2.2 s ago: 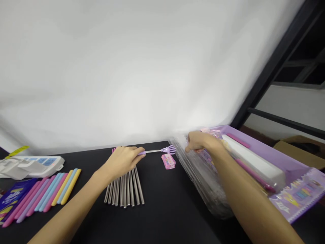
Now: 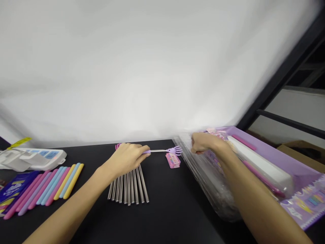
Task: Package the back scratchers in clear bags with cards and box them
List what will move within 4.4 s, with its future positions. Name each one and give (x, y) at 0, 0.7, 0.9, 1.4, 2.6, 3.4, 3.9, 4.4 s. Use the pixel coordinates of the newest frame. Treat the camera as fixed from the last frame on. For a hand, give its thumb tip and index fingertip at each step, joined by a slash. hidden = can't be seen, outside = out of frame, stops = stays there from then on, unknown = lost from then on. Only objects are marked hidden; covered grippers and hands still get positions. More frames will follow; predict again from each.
purple back scratcher: (154, 151) (142, 143) (140, 143) (149, 150) (142, 147) (144, 142) (149, 137) (152, 140)
clear plastic bag: hidden (171, 133) (156, 127) (176, 115) (174, 125) (169, 130) (162, 124) (171, 133)
left hand: (149, 153)/(146, 154) (136, 145)/(135, 146) (136, 146)/(135, 146) (145, 151)/(142, 155) (140, 150)/(136, 155) (142, 144)/(140, 148) (147, 141)/(149, 132) (148, 147)/(144, 156)
right hand: (197, 152)/(198, 153) (174, 138)/(177, 141) (172, 138)/(170, 127) (178, 114)/(180, 120) (170, 126)/(170, 127) (166, 124)/(165, 128) (152, 133)/(152, 136) (161, 125)/(156, 129)

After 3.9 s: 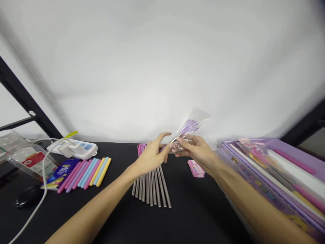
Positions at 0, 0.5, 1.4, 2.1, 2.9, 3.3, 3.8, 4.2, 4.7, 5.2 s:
purple back scratcher: (174, 140) (178, 144) (195, 135) (197, 132) (200, 147) (190, 148) (189, 149) (194, 146) (190, 133) (195, 128)
clear plastic bag: (189, 129) (199, 139) (208, 131) (198, 135) (206, 139) (194, 143) (192, 145) (202, 138) (194, 132) (195, 128)
left hand: (173, 144)/(173, 136) (174, 151)/(168, 159) (173, 152)/(172, 147) (172, 155)/(174, 153) (177, 170)/(175, 162) (168, 156)/(168, 159) (169, 157)/(170, 161) (181, 170)/(185, 161) (172, 153)/(175, 146) (169, 142)/(170, 141)
right hand: (178, 137)/(177, 140) (189, 130)/(182, 133) (190, 131)/(184, 134) (188, 132)/(182, 132) (210, 101)/(212, 129) (188, 111)/(198, 134) (186, 117)/(195, 137) (215, 103)/(210, 123) (192, 125)/(189, 128) (193, 127)/(191, 123)

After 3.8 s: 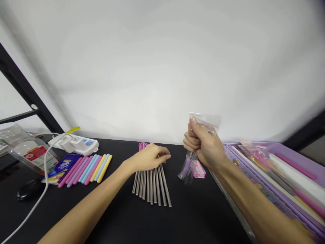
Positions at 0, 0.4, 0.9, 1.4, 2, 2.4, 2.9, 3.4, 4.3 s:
purple back scratcher: (193, 149) (198, 147) (193, 133) (199, 128) (202, 131) (194, 134) (190, 132) (190, 128) (176, 169)
clear plastic bag: (197, 146) (206, 139) (198, 133) (199, 128) (200, 133) (198, 133) (191, 132) (192, 127) (177, 178)
left hand: (171, 157)/(171, 160) (183, 170)/(187, 161) (174, 153)/(177, 146) (172, 142)/(172, 140) (170, 152)/(171, 147) (180, 157)/(174, 144) (180, 160)/(175, 143) (178, 151)/(174, 149) (165, 133)/(163, 128)
right hand: (193, 117)/(199, 137) (223, 103)/(215, 124) (196, 125)/(192, 128) (197, 127)/(195, 124) (198, 130)/(199, 127) (191, 138)/(189, 128) (188, 137)/(188, 126) (187, 145)/(186, 124) (187, 199)/(162, 156)

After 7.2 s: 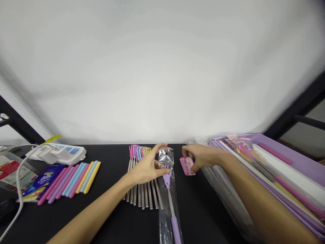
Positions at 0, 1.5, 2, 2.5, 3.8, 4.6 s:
small pink card: (188, 164) (172, 148) (173, 149) (170, 150) (168, 154) (168, 156)
left hand: (171, 172)/(169, 146) (172, 172)/(169, 143) (172, 173)/(168, 140) (172, 172)/(165, 137) (173, 170)/(164, 136) (173, 169)/(163, 135)
right hand: (191, 175)/(187, 159) (173, 151)/(178, 154) (171, 153)/(174, 153) (172, 150)/(174, 150) (171, 148)/(170, 141) (170, 153)/(175, 145)

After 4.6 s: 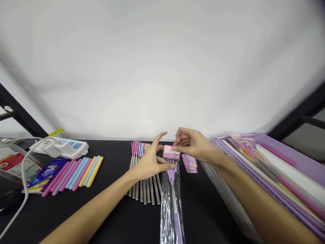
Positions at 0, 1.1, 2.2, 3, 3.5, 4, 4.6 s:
clear plastic bag: (172, 198) (275, 174) hidden hidden hidden hidden hidden
small pink card: (172, 152) (253, 139) hidden hidden hidden hidden hidden
yellow-clawed metal back scratcher: hidden hidden (160, 179) (147, 162) (156, 130) (160, 129) (163, 132)
yellow handle grip: (95, 171) hidden hidden (94, 178) (111, 166) (108, 149) (123, 140)
left hand: (176, 166)/(166, 132) (251, 161)/(250, 147) (126, 154)/(131, 150) (108, 167)/(117, 156) (130, 158)/(134, 157) (133, 147)/(133, 140) (145, 140)/(134, 139)
right hand: (174, 150)/(179, 142) (262, 166)/(268, 166) (157, 165)/(157, 157) (144, 149)/(146, 140) (155, 127)/(158, 128) (159, 127)/(163, 128) (152, 132)/(159, 135)

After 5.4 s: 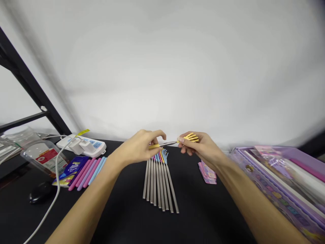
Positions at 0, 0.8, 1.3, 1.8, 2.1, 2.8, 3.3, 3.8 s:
yellow-clawed metal back scratcher: (176, 142) (184, 135) (179, 137) (169, 136) (164, 137) (169, 142) (175, 137) (186, 134)
yellow handle grip: (148, 148) (133, 151) (124, 154) (101, 152) (81, 150) (82, 158) (118, 143) (141, 137)
left hand: (164, 148)/(168, 142) (161, 146)/(159, 147) (170, 143)/(168, 144) (164, 141)/(163, 140) (152, 142)/(148, 144) (171, 144)/(166, 147) (158, 141)/(149, 148) (158, 140)/(156, 140)
right hand: (178, 137)/(178, 140) (190, 127)/(187, 132) (183, 130)/(186, 135) (186, 126)/(190, 130) (206, 120)/(209, 127) (212, 123)/(211, 134) (217, 123)/(214, 132) (215, 123)/(214, 131)

